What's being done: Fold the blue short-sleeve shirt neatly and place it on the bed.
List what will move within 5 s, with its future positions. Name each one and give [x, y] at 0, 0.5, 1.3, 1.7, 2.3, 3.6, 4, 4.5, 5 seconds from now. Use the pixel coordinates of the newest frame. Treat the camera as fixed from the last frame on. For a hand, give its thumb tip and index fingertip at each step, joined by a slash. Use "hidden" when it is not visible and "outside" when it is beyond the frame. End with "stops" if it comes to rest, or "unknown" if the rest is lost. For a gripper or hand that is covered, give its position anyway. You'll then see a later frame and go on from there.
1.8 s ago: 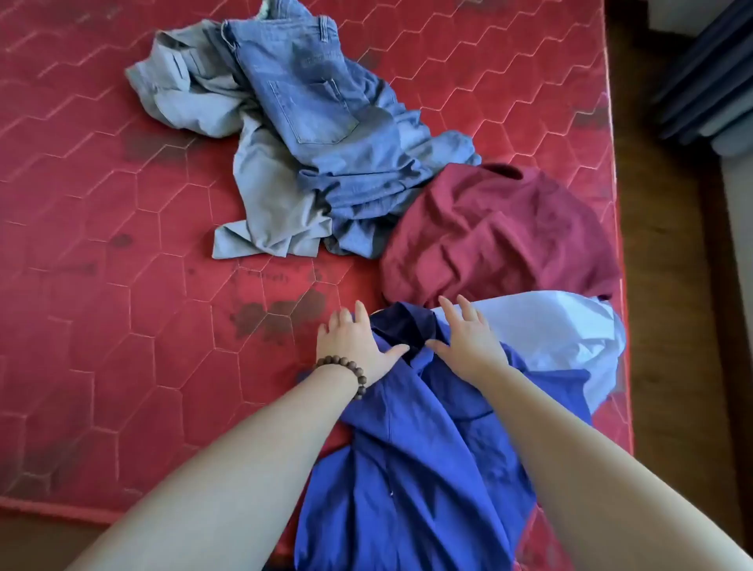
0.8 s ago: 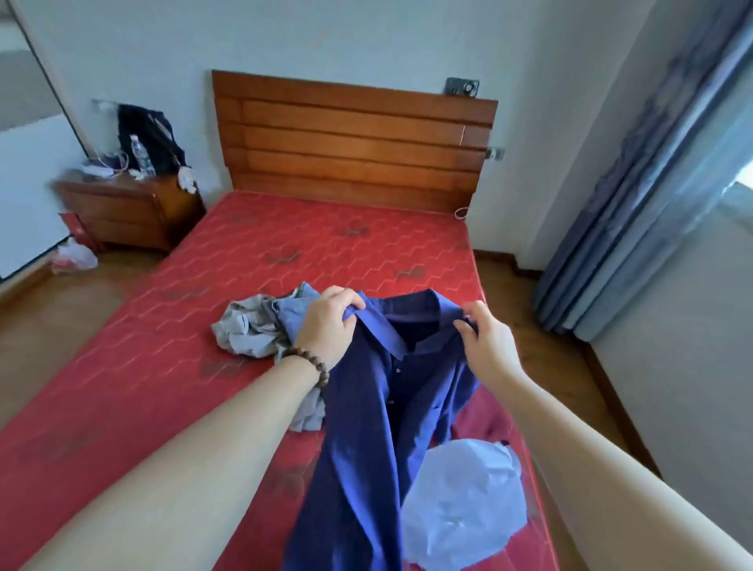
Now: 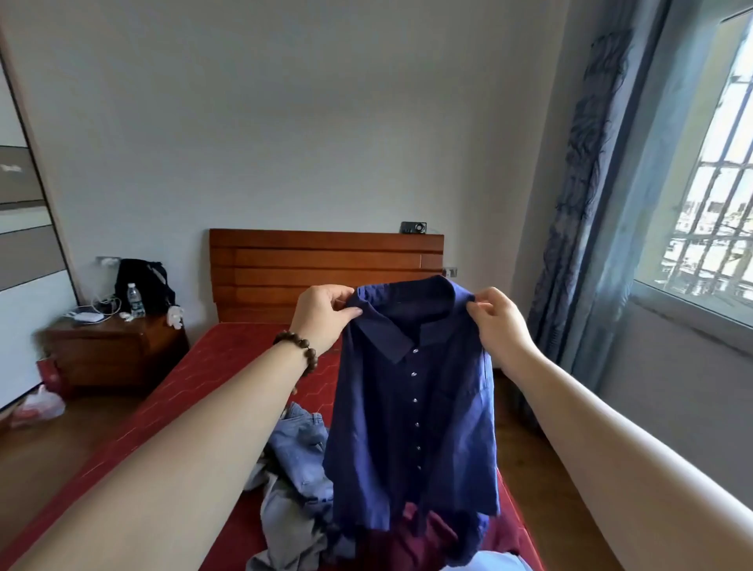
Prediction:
blue short-sleeve shirt: [414, 412] [427, 409] [399, 398] [405, 419] [407, 431] [404, 404] [399, 376] [388, 377] [383, 390]
left hand: [359, 310]/[358, 297] [385, 264]/[381, 264] [371, 261]/[369, 262] [387, 287]/[394, 284] [370, 295]/[376, 292] [339, 277]/[337, 277] [329, 249]/[334, 250] [377, 258]/[360, 270] [403, 283]/[392, 273]
right hand: [471, 303]/[468, 306] [488, 297]/[474, 294] [445, 327]/[443, 308] [444, 298]/[437, 358] [432, 337]/[425, 324] [430, 269]/[433, 266] [440, 253]/[429, 243] [406, 270]/[418, 273] [400, 269]/[383, 280]

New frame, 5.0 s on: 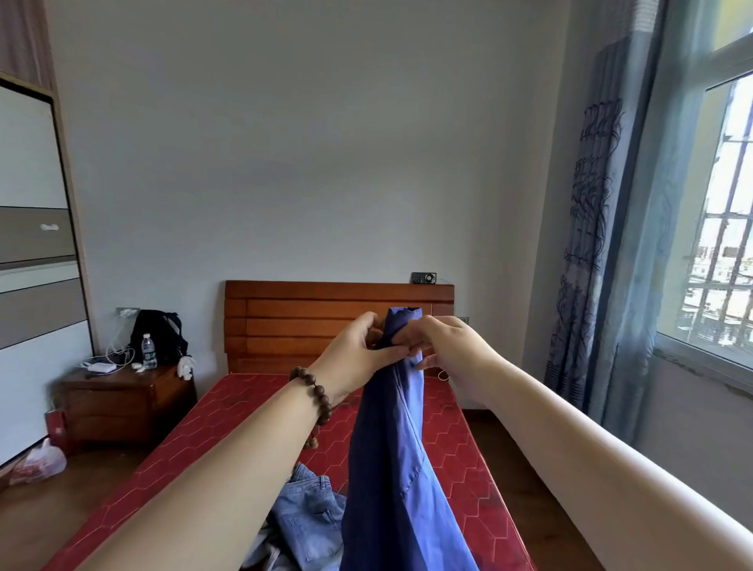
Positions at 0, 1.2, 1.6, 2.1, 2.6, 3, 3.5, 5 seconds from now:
blue short-sleeve shirt: [394, 471] [420, 463] [421, 471] [415, 493] [346, 533] [241, 549] outside outside
left hand: [414, 347]/[402, 335] [401, 380]/[383, 385] [371, 394]/[367, 399] [355, 396]/[355, 403] [257, 474]/[262, 481] [142, 547]/[106, 562] outside outside
right hand: [410, 332]/[393, 344] [406, 317]/[405, 311] [456, 325]/[448, 318] [477, 353]/[471, 345] [394, 367]/[378, 361] [263, 362]/[238, 353] [176, 446]/[153, 438] outside

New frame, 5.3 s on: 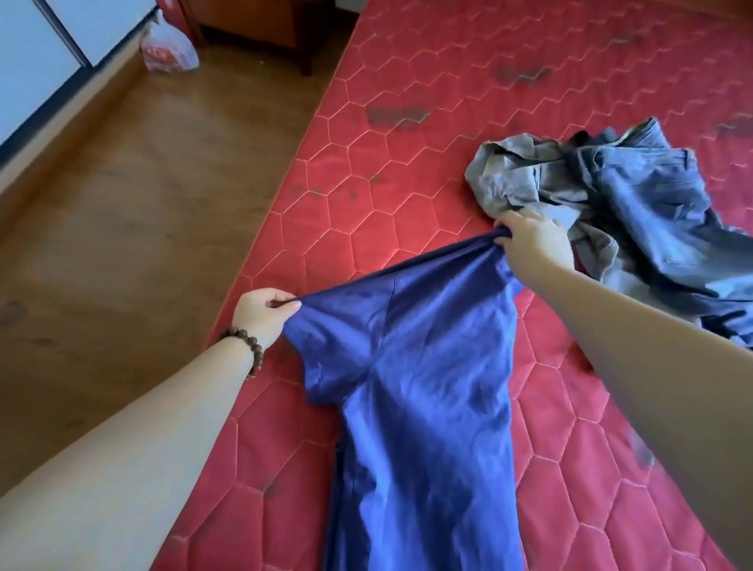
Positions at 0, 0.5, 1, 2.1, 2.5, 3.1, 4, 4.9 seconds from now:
blue short-sleeve shirt: [429, 418] [419, 419] [419, 419] [419, 419] [419, 419] [419, 419] [432, 422] [426, 440]
left hand: [297, 307]/[298, 302] [376, 342]/[371, 312] [370, 333]/[356, 303] outside/[349, 542] outside [335, 411]/[295, 369] [336, 394]/[310, 356] [340, 419]/[357, 392]
right hand: [502, 238]/[502, 227] [417, 311]/[427, 283] [434, 318]/[439, 290] outside/[495, 554] outside [364, 394]/[365, 354] [387, 324]/[380, 317] [432, 357]/[439, 356]

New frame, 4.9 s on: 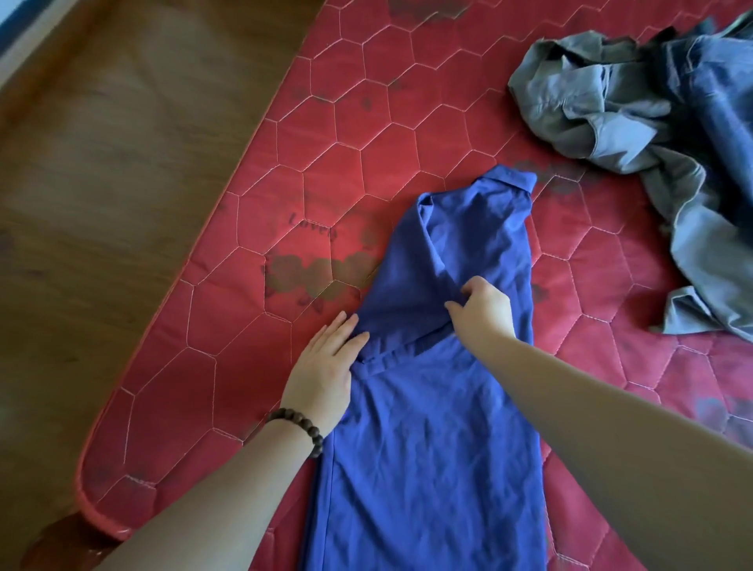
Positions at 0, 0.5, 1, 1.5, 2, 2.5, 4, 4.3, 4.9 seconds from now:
blue short-sleeve shirt: [438, 394] [432, 406] [432, 406] [432, 406] [432, 406] [439, 403] [434, 417] [434, 417] [452, 350]
left hand: [338, 363]/[359, 333] [369, 396]/[382, 353] [358, 492]/[380, 437] outside outside [324, 500]/[338, 502] [359, 471]/[371, 423] [279, 489]/[339, 470] [336, 395]/[327, 408]
right hand: [452, 298]/[461, 298] [399, 331]/[396, 288] [467, 446]/[459, 399] outside outside [540, 537]/[538, 557] [463, 449]/[473, 404] [580, 516]/[518, 466] [564, 449]/[524, 431]

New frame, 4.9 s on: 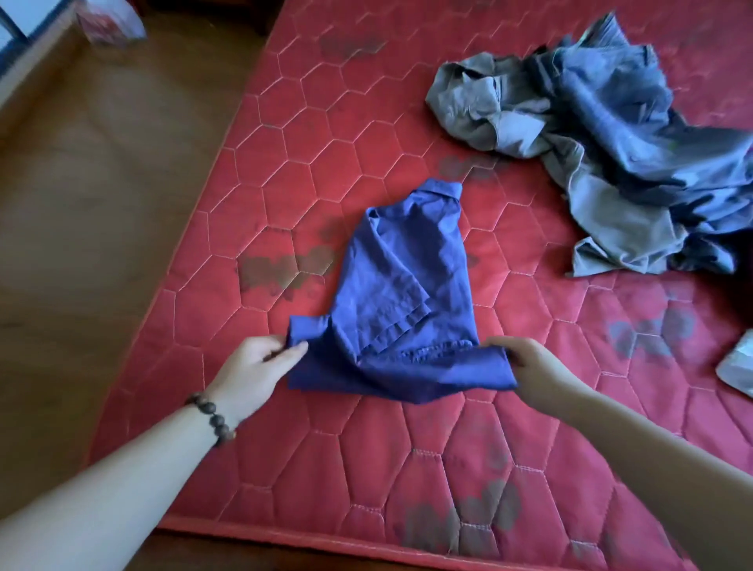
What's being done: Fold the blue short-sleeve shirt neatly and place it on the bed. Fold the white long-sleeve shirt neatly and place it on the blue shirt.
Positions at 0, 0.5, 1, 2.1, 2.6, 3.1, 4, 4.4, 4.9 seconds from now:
blue short-sleeve shirt: [402, 308] [393, 269] [397, 272] [416, 283] stops
left hand: [307, 345]/[303, 365] [320, 245]/[312, 266] [353, 279]/[350, 276] [380, 256]/[374, 227] [407, 334]/[404, 293] [340, 338]/[314, 303] outside/[665, 462] outside outside
right hand: [501, 370]/[467, 361] [457, 250]/[465, 266] [456, 255]/[468, 268] [454, 266]/[456, 239] [436, 316]/[445, 284] [475, 340]/[494, 307] outside outside outside

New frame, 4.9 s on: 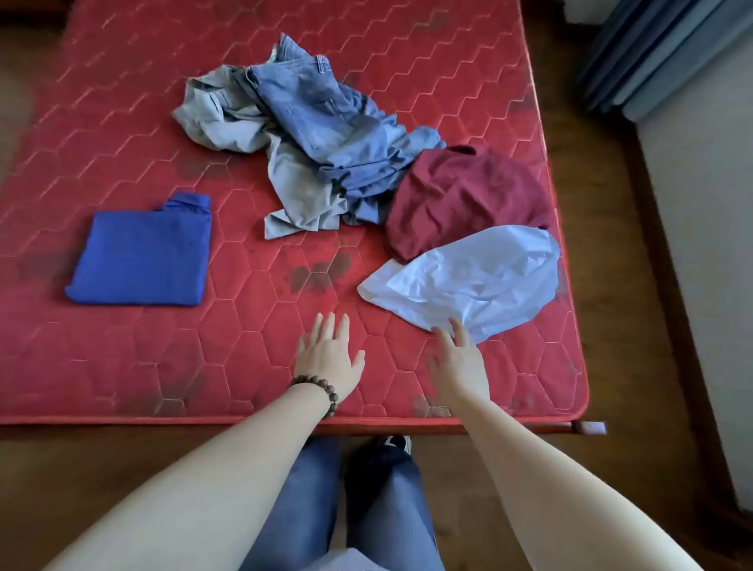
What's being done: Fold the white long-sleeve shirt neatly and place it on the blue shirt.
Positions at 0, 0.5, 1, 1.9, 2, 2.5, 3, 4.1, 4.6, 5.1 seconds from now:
white long-sleeve shirt: [473, 280] [473, 280] [494, 283] [436, 22] [423, 2] [437, 11] outside outside outside outside
left hand: [360, 344]/[342, 309] [371, 313]/[356, 286] [396, 265]/[393, 254] outside outside unknown
right hand: [438, 352]/[436, 328] [393, 301]/[389, 273] [416, 256]/[416, 258] unknown

